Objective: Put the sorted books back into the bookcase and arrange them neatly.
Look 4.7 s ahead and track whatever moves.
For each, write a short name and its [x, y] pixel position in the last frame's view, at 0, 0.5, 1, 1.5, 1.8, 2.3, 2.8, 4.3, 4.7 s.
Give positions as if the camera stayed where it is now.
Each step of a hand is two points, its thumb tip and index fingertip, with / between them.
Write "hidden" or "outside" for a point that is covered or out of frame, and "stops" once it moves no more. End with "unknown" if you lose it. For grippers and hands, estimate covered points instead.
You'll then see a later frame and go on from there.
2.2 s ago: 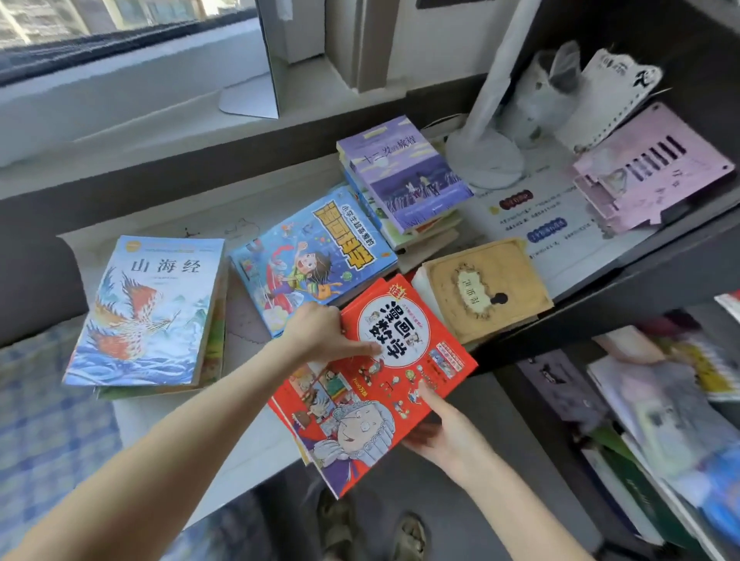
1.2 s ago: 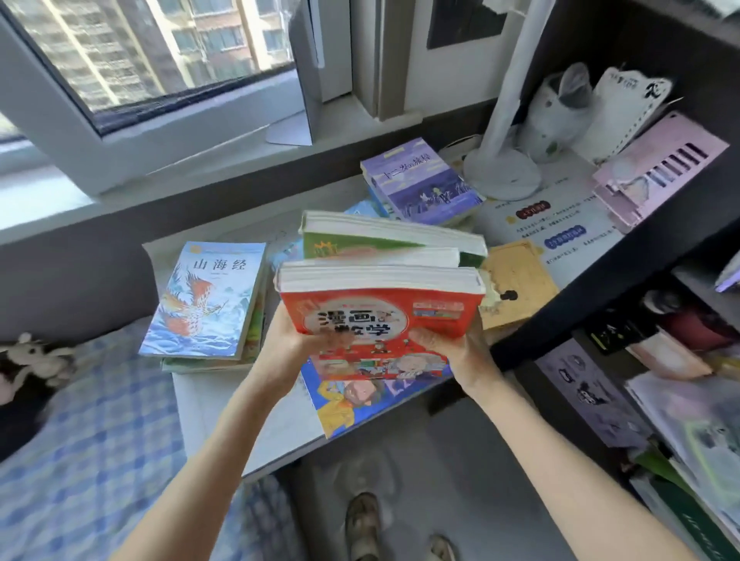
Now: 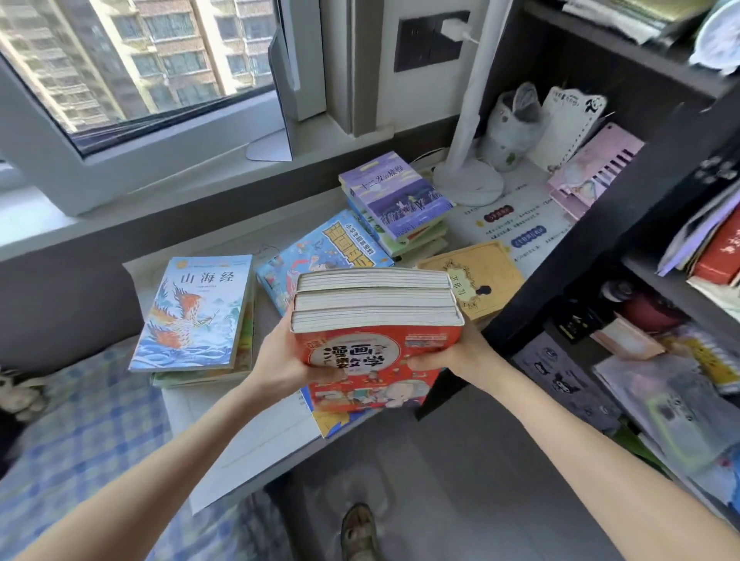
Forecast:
stack of red and green comic books (漫画数学 on top): [376, 335] outside hidden outside outside outside outside outside outside
left hand: [344, 376]/[326, 319] outside unknown
right hand: [406, 368]/[409, 306] outside unknown

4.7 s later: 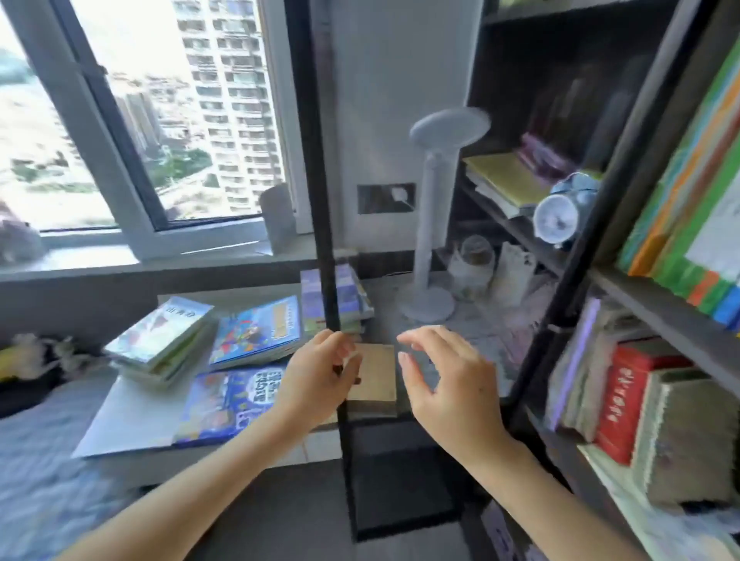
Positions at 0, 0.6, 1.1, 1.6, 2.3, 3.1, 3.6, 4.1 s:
dark blue comic physics book (漫画物理): [237, 403] [232, 390] [218, 394] outside hidden outside outside outside
left hand: [356, 356]/[352, 356] [206, 419]/[202, 426] [199, 439]/[194, 447] [244, 557]/[264, 538] outside outside [686, 343]/[640, 381] [261, 384]/[251, 407]
right hand: [407, 348]/[399, 339] [260, 419]/[269, 432] [233, 411]/[243, 423] outside unknown

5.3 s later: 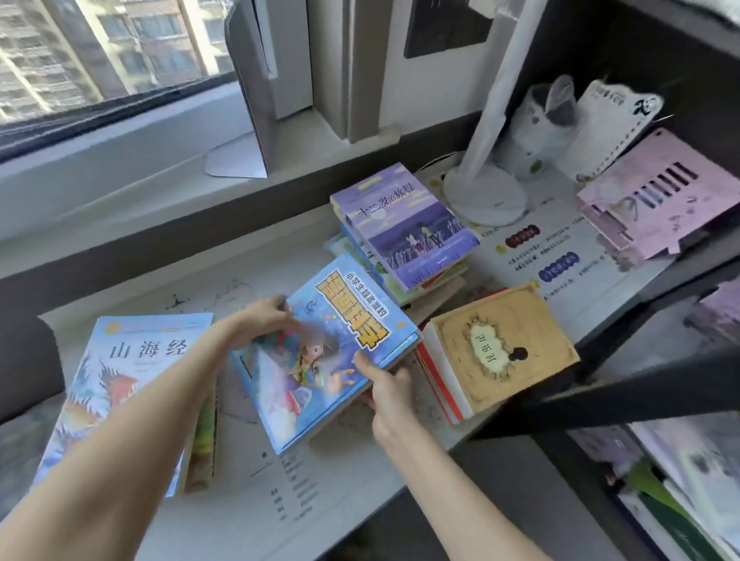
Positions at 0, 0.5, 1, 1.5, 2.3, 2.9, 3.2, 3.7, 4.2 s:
light blue comic science book set (漫画科学): [326, 349] outside hidden hidden hidden hidden hidden hidden hidden
left hand: [317, 329]/[301, 321] outside/[537, 546] unknown
right hand: [347, 353]/[363, 353] outside unknown

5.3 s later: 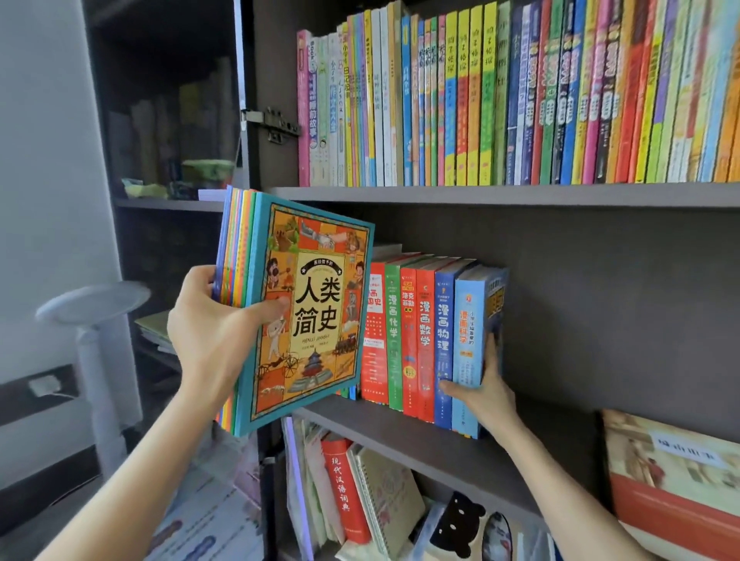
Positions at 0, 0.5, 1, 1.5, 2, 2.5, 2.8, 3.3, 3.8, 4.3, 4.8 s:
set of thin colourful books (人类简史): [298, 310] [453, 400] [550, 361] [514, 357] [521, 365] [532, 360] stops
cream and red book (城南旧事) paired with a black book: [676, 486] [676, 486] [676, 486] [676, 486] [676, 486] [707, 497] [717, 446] [615, 367] [548, 360] [543, 363] [541, 364]
left hand: [285, 295]/[238, 275] [428, 375]/[376, 342] [544, 348]/[499, 339] [507, 380]/[477, 372] [511, 397]/[475, 424] [666, 476]/[639, 463] [681, 450]/[654, 431] [588, 368]/[561, 375] [551, 354]/[537, 360] [541, 355]/[518, 282] [511, 338]/[482, 282]
right hand: [434, 380]/[485, 333] [518, 370]/[504, 366] [530, 407]/[555, 354] [477, 434]/[523, 360] [515, 446]/[537, 382] outside outside [632, 396]/[629, 382] [526, 412]/[546, 362] [529, 404]/[544, 354] [559, 382]/[579, 334]

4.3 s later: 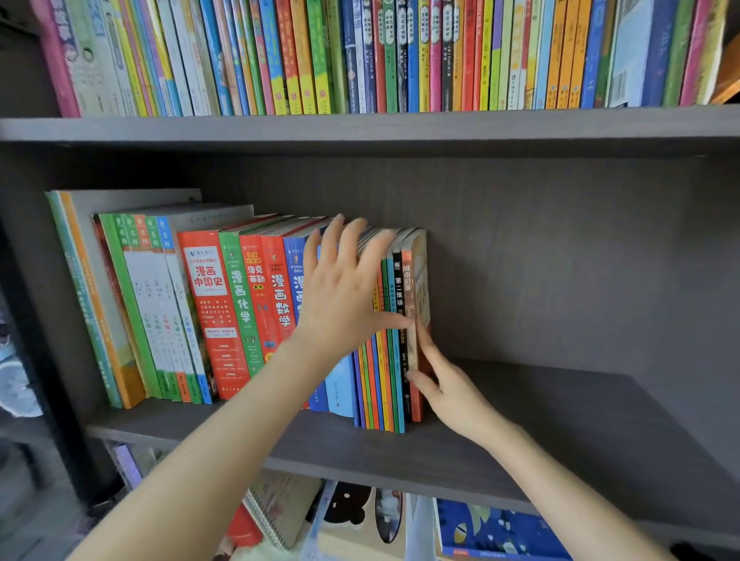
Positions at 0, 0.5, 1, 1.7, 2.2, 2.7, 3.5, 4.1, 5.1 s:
cream and red book (城南旧事) paired with a black book: [412, 324] [405, 354] stops
left hand: [408, 318]/[380, 240] [375, 305]/[339, 244] [33, 556]/[22, 535] unknown
right hand: [402, 368]/[412, 314] [426, 343]/[442, 289] [125, 537]/[103, 540] unknown

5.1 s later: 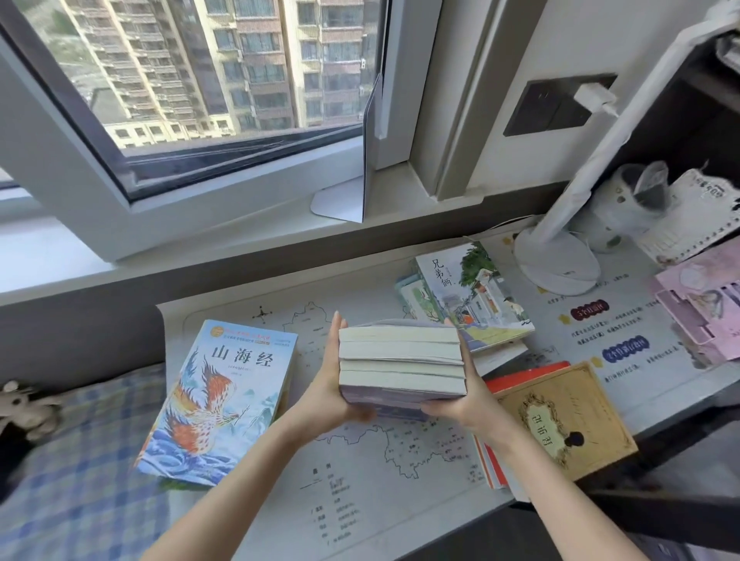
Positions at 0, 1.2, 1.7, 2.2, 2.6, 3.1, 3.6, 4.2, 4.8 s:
stack of novels with a purple cover (十二岁的旅程): [401, 368] [402, 442] [437, 472] hidden hidden hidden hidden hidden hidden
left hand: [375, 412]/[334, 312] [395, 385]/[380, 400] [459, 426]/[401, 391] unknown
right hand: [418, 407]/[444, 327] [405, 366]/[426, 356] [500, 410]/[469, 382] unknown

